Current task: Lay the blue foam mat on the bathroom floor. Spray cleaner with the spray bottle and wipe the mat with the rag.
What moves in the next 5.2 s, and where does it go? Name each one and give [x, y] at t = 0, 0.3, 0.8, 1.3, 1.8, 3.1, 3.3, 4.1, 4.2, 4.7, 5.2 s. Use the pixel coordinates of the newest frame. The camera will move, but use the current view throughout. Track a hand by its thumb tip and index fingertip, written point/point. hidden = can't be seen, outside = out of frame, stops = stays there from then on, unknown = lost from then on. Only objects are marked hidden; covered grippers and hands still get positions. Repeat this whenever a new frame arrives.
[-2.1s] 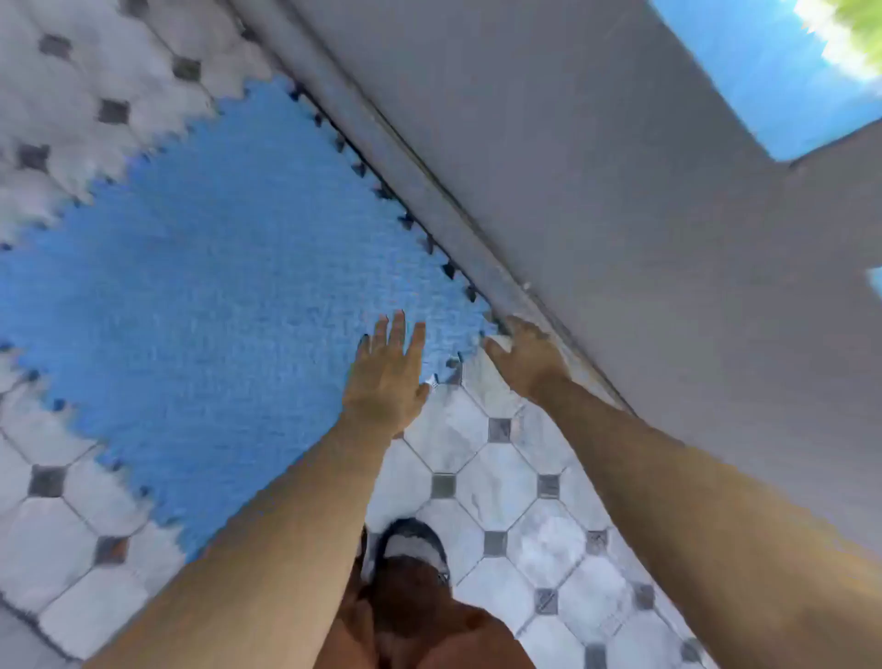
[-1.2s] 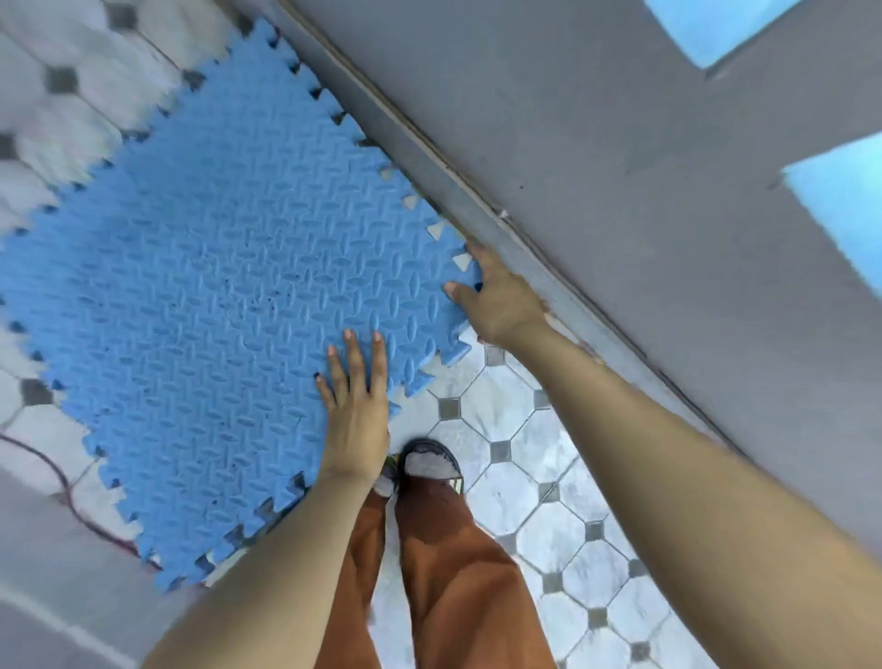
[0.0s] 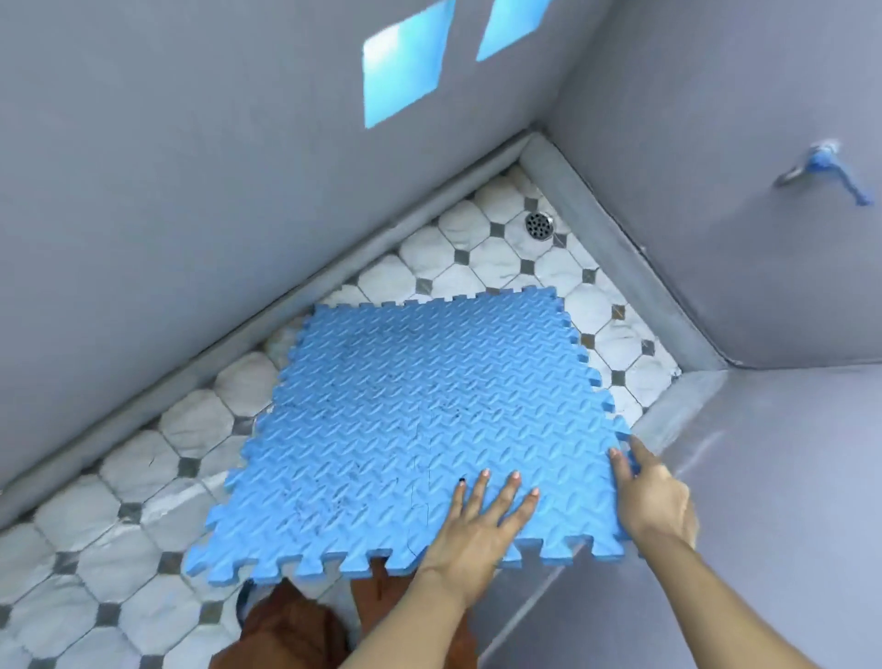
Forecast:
blue foam puzzle mat: [420, 421] [547, 336] [547, 336] [535, 339] stops
dark blue rag: hidden hidden hidden hidden outside outside [626, 188] [467, 286] [467, 286] [471, 273] [471, 273]
yellow spray bottle: hidden hidden hidden hidden outside outside [697, 343] [534, 377] [533, 378] [532, 385] [518, 418]
left hand: [471, 533]/[534, 481] [520, 422]/[561, 393] [493, 365]/[500, 330] [461, 355]/[470, 309] outside outside [656, 150]/[659, 151] [467, 308]/[469, 297] [468, 310]/[486, 292] [497, 286]/[498, 259] [495, 293]/[501, 265]
right hand: [619, 447]/[628, 440] [678, 441]/[685, 442] [591, 455]/[607, 461] [537, 440]/[566, 440] outside outside [783, 258]/[768, 270] [543, 307]/[547, 316] [541, 307]/[542, 317] [542, 314]/[543, 324] [522, 352]/[523, 360]

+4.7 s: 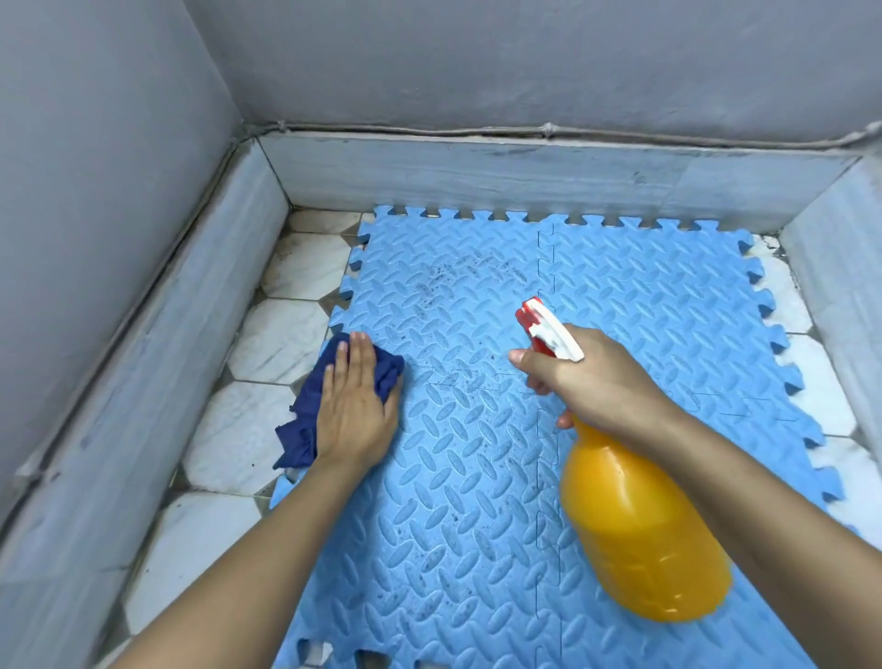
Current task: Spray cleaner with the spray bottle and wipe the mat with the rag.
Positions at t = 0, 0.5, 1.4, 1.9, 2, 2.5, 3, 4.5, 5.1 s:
dark blue rag: [338, 397] [340, 397] [342, 396] [335, 398] [330, 406] [287, 410] [471, 370] [555, 377] [584, 307]
yellow spray bottle: [634, 499] [692, 607] [750, 652] outside outside outside outside outside outside
left hand: [398, 377]/[362, 336] [407, 389]/[377, 339] [412, 392]/[379, 341] [399, 388]/[374, 342] [392, 391]/[368, 344] [342, 395]/[320, 353] [538, 382]/[533, 325] [645, 426]/[624, 354] [652, 307]/[600, 262]
right hand: [509, 350]/[531, 367] [551, 466]/[568, 473] [605, 540]/[655, 566] outside outside [750, 608]/[772, 622] [758, 546]/[787, 575] [707, 379]/[739, 336] [686, 391]/[712, 359]

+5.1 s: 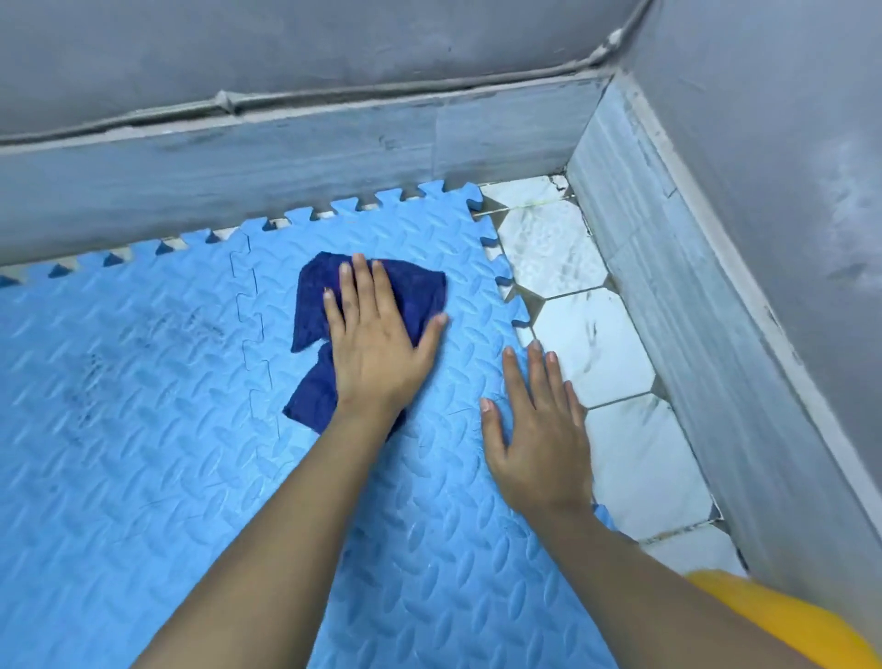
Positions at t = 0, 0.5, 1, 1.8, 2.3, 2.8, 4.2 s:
dark blue rag: [361, 331] [410, 250] [167, 414] outside outside outside [115, 520]
left hand: [436, 313]/[369, 266] [453, 264]/[450, 219] [313, 394]/[294, 339] outside/[448, 602] outside outside/[108, 588] [235, 445]/[226, 385]
right hand: [491, 402]/[513, 352] [495, 400]/[513, 354] [494, 403]/[514, 352] [495, 397]/[513, 351] [459, 531]/[476, 460] [537, 503]/[525, 452] [535, 472]/[546, 433]

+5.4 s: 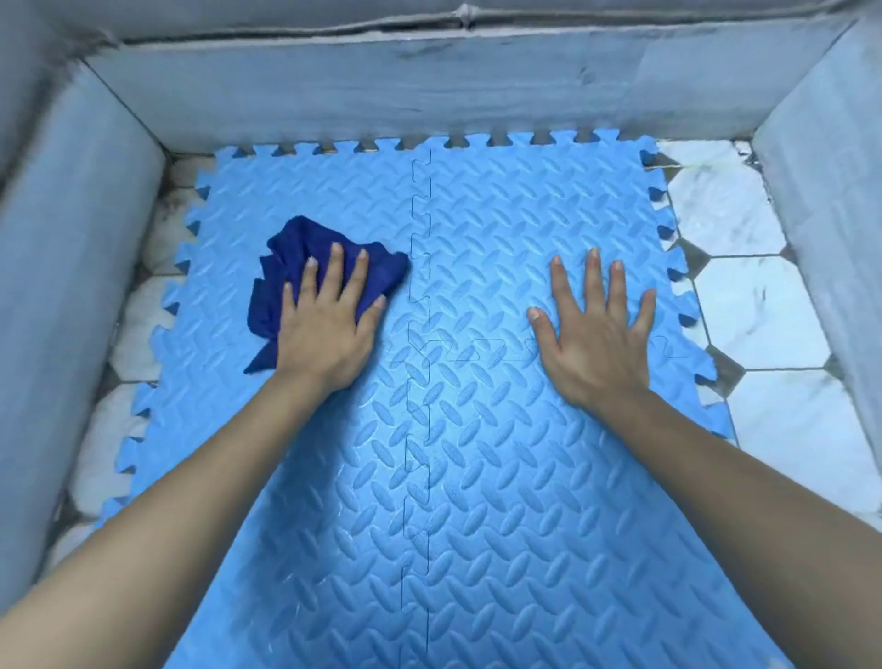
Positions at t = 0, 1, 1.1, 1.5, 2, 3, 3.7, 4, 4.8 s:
dark blue rag: [320, 287] [255, 247] [255, 247] [255, 247] [255, 247] [333, 290] [284, 173] [465, 157] [459, 412]

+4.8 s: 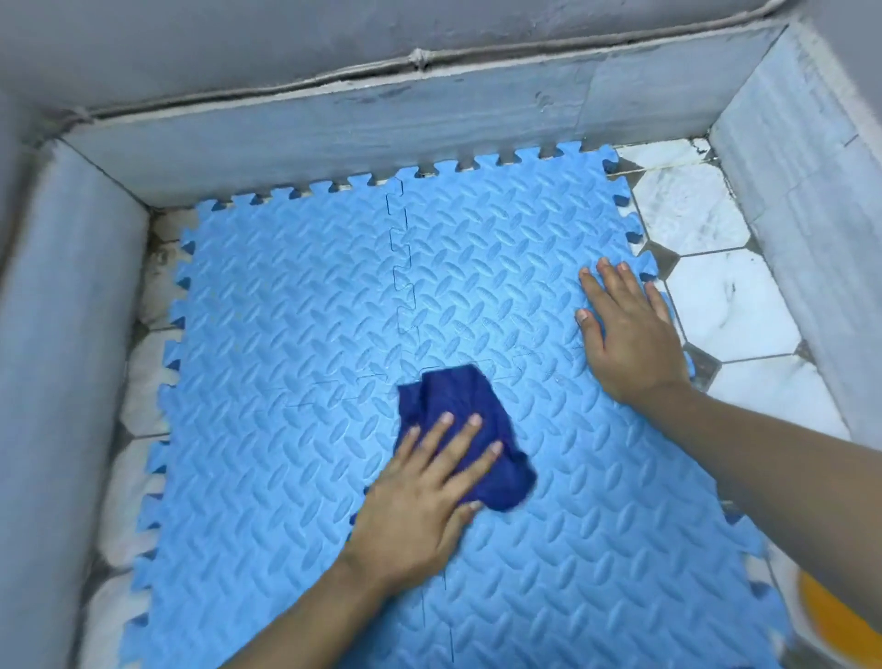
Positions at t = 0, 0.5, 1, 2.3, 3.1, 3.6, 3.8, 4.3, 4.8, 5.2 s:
dark blue rag: [455, 439] [209, 536] [406, 408] [404, 551] [324, 370] [432, 390] [425, 275] [490, 421] [400, 281] [418, 488]
left hand: [475, 504]/[489, 446] [257, 551]/[242, 490] [409, 402]/[404, 358] [423, 570]/[421, 494] [359, 358]/[344, 315] [477, 413]/[477, 363] [449, 266]/[438, 231] [514, 458]/[515, 402] [418, 282]/[398, 248] [460, 524]/[453, 453]
right hand: [587, 312]/[589, 273] [639, 500]/[643, 441] [664, 492]/[648, 436] [693, 486]/[691, 431] [547, 418]/[547, 350] [561, 366]/[588, 314] [562, 366]/[587, 314] [581, 360]/[589, 316] [586, 360]/[589, 316] [583, 368]/[586, 320]

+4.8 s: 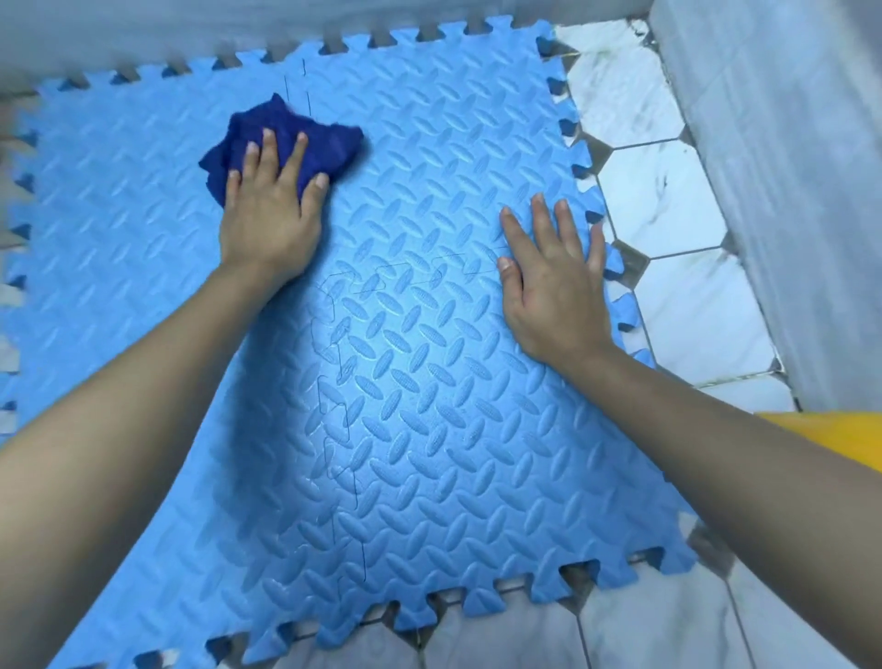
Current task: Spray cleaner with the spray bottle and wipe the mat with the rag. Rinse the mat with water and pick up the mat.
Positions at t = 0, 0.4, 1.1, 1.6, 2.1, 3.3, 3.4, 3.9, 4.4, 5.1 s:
blue foam puzzle mat: [328, 283] [328, 283] [304, 298] [264, 304] [278, 313] [278, 313] [278, 313] [283, 303] [271, 116] outside
dark blue rag: [278, 154] [308, 390] [270, 297] [241, 282] [575, 272] [657, 384] [657, 384] [657, 384] [657, 384] hidden
left hand: [318, 176]/[295, 138] [370, 435]/[364, 364] [318, 326]/[281, 267] [263, 299]/[249, 249] [533, 247]/[539, 186] [51, 237]/outside [66, 312]/outside [12, 278]/outside outside outside
right hand: [509, 258]/[514, 212] [506, 267]/[511, 216] [535, 370]/[566, 304] [498, 370]/[528, 306] outside [420, 187]/[488, 77] [426, 224]/[492, 123] [519, 122]/[550, 158] outside unknown

